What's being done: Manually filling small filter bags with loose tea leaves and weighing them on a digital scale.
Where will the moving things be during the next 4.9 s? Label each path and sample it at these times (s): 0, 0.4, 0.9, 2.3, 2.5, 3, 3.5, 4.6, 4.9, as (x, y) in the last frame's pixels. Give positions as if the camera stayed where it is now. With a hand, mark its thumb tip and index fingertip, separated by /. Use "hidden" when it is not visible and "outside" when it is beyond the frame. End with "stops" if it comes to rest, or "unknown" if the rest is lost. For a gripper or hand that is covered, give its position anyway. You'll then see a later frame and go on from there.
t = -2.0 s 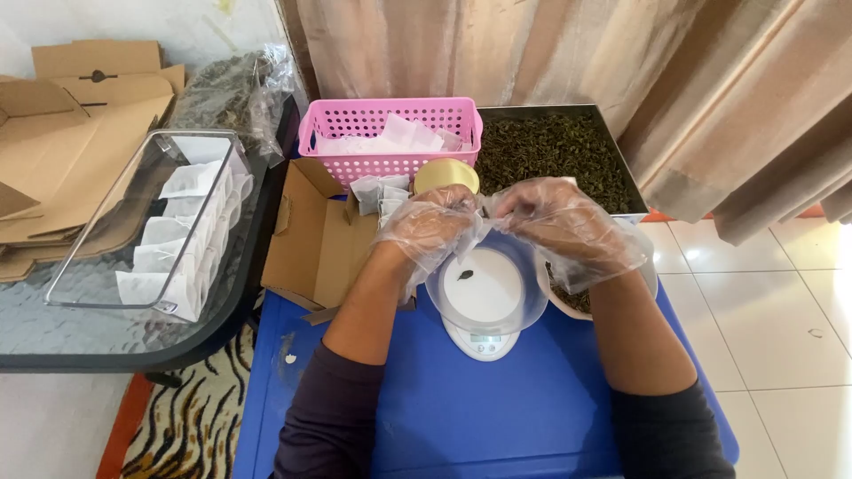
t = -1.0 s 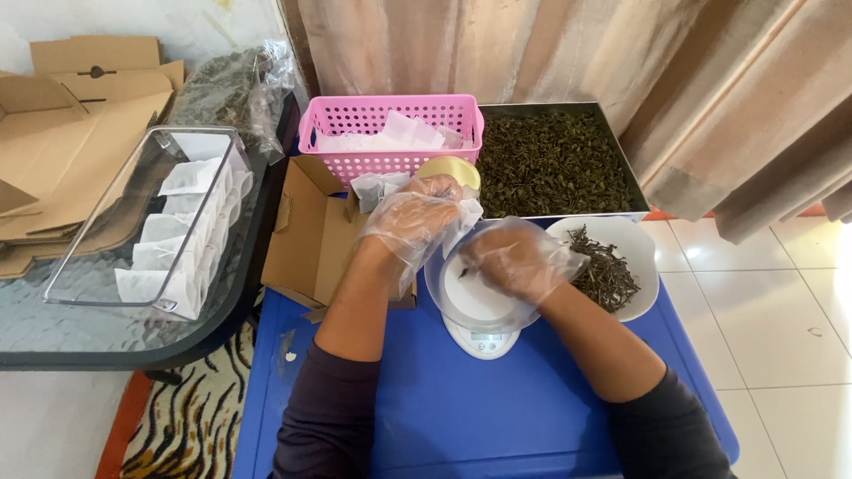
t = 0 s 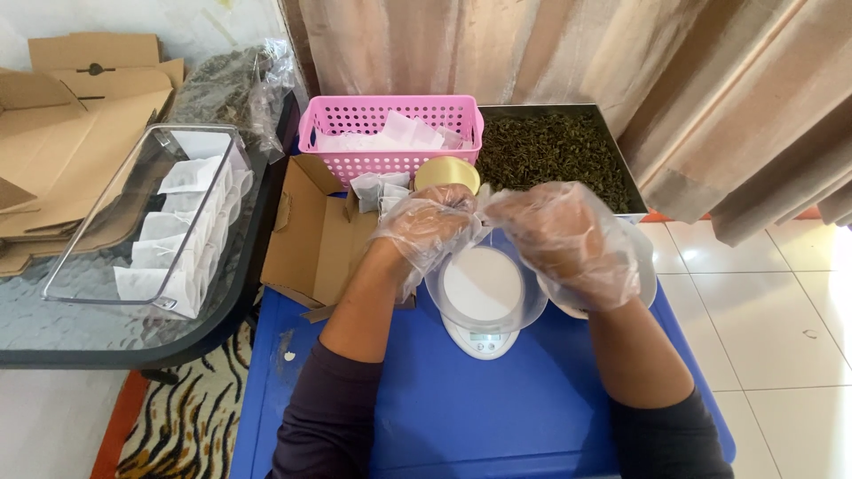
right hand: (547, 233)/(536, 205) (498, 223)/(487, 204) (485, 229)/(476, 221) (508, 190)/(499, 166) (522, 179)/(519, 170) (544, 192)/(537, 184) (543, 162)/(544, 162) (505, 218)/(488, 213) (500, 220)/(487, 210)

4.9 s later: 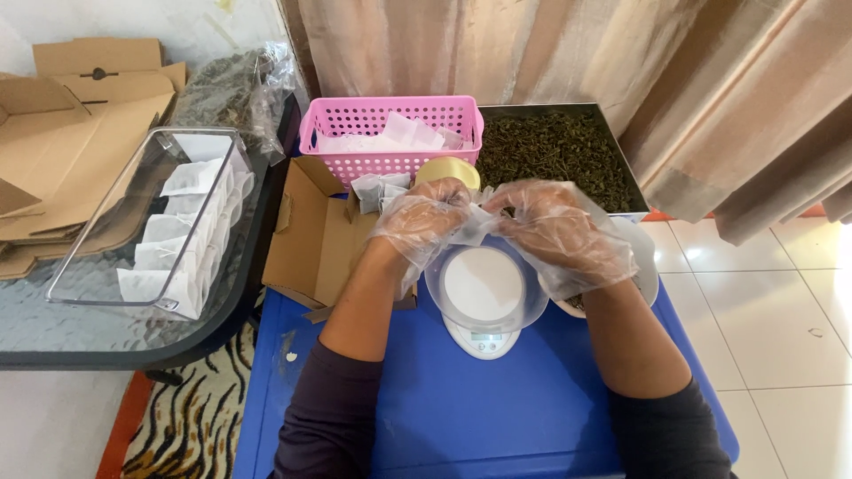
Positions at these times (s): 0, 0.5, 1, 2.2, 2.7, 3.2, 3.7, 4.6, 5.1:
left hand: (465, 207)/(470, 214) (465, 209)/(473, 202) (471, 214)/(478, 208) (464, 222)/(469, 217) (464, 219)/(472, 220) (466, 220)/(473, 214) (475, 211)/(471, 208) (463, 219)/(471, 209) (460, 226)/(463, 213)
right hand: (500, 219)/(487, 209) (483, 226)/(487, 216) (481, 227)/(473, 215) (547, 190)/(548, 179) (544, 147)/(548, 155) (533, 156)/(531, 156) (494, 208)/(486, 210) (512, 192)/(489, 206) (599, 224)/(586, 219)

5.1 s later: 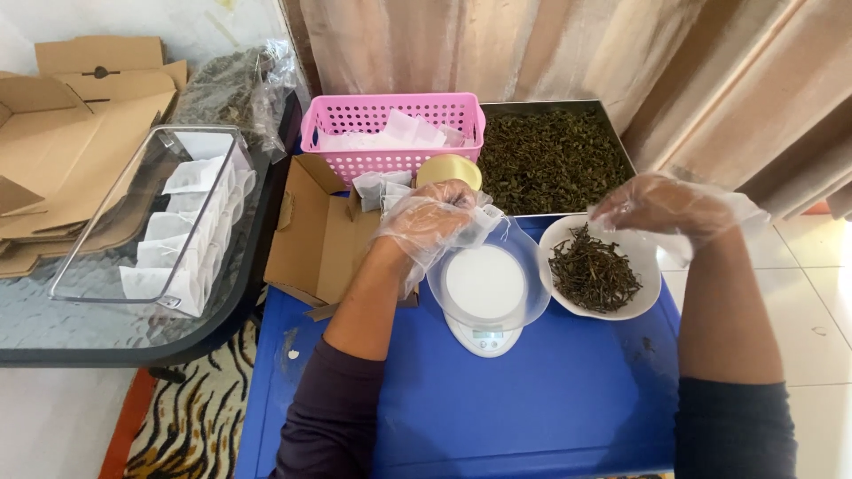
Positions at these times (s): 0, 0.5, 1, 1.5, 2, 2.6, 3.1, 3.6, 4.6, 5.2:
left hand: (464, 226)/(467, 213) (470, 217)/(472, 214) (476, 219)/(478, 215) (468, 217)/(476, 217) (470, 210)/(472, 206) (475, 210)/(480, 210) (463, 215)/(472, 224) (467, 217)/(472, 213) stops
right hand: (603, 224)/(590, 219) (553, 185)/(553, 181) (536, 190)/(525, 182) (494, 215)/(492, 214) (478, 232)/(474, 216) (500, 216)/(481, 213) (532, 203)/(523, 196) (578, 193)/(569, 170) (553, 162)/(561, 162) (560, 152)/(555, 145)

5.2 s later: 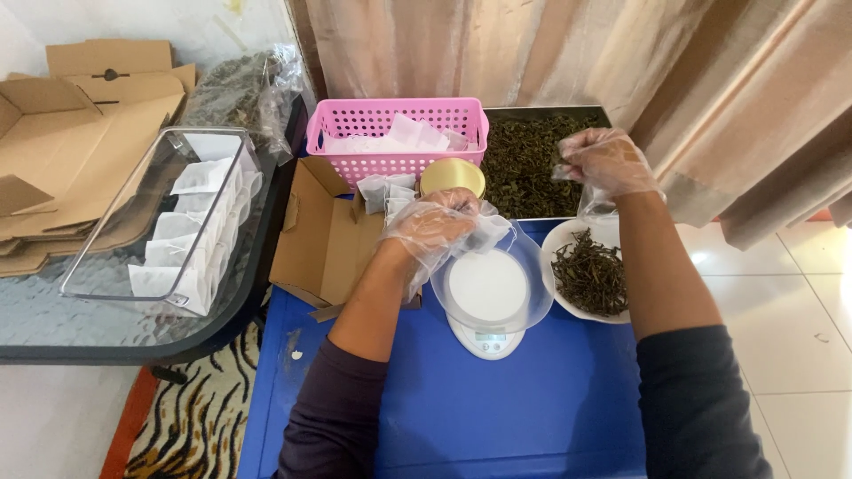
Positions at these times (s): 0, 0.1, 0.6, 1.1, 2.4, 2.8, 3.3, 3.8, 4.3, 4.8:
right hand: (565, 157)/(561, 150) (554, 163)/(548, 157) (507, 212)/(497, 207) (516, 235)/(502, 240) (505, 226)/(490, 210) (509, 225)/(492, 219) (502, 206)/(504, 208) (503, 210)/(492, 212) (500, 217)/(503, 212) (515, 210)/(502, 204)

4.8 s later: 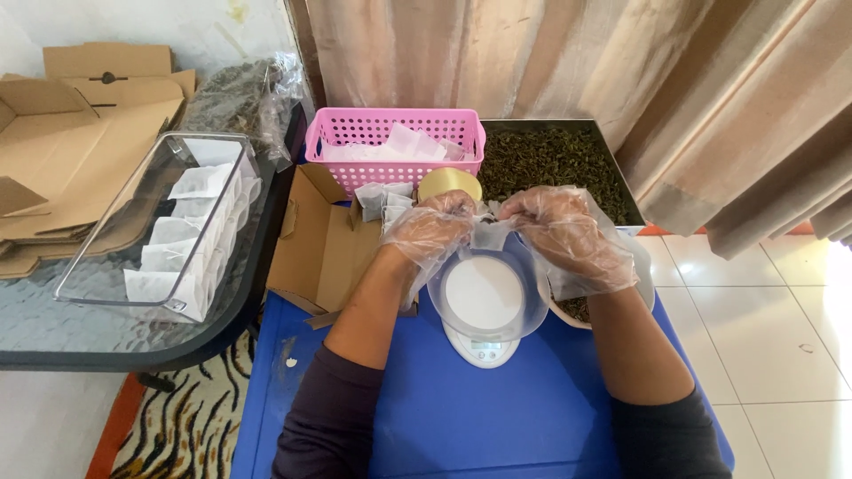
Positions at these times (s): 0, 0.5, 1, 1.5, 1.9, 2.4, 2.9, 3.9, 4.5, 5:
white drawstring filter bag: (489, 236) (486, 237) (485, 234) (485, 233) (485, 233) (486, 234) (487, 236) (488, 234) (489, 236) (483, 253)
left hand: (471, 225)/(479, 221) (467, 228)/(478, 218) (466, 228)/(476, 219) (461, 225)/(472, 218) (468, 223)/(477, 220) (474, 223)/(479, 222) (467, 228)/(472, 223) (480, 220)/(483, 221) (478, 226)/(485, 223) (469, 236)/(468, 246)
right hand: (512, 217)/(499, 211) (498, 229)/(495, 210) (502, 233)/(481, 218) (503, 230)/(498, 217) (496, 235)/(492, 227) (500, 223)/(501, 219) (511, 233)/(512, 230) (501, 223)/(497, 219) (510, 234)/(499, 253) (501, 251)/(504, 257)

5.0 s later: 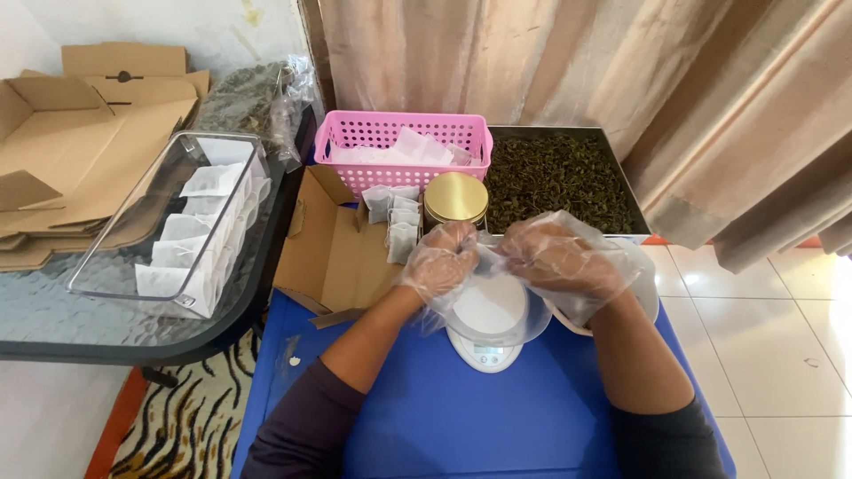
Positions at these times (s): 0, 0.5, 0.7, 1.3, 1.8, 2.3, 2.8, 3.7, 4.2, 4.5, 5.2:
right hand: (506, 256)/(508, 262) (493, 253)/(491, 242) (505, 246)/(499, 233) (509, 245)/(497, 240) (500, 239)/(489, 234) (580, 173)/(580, 179) (540, 183)/(553, 180) (525, 220)/(519, 227) (509, 236)/(495, 233) (511, 247)/(496, 235) (499, 254)/(490, 249)

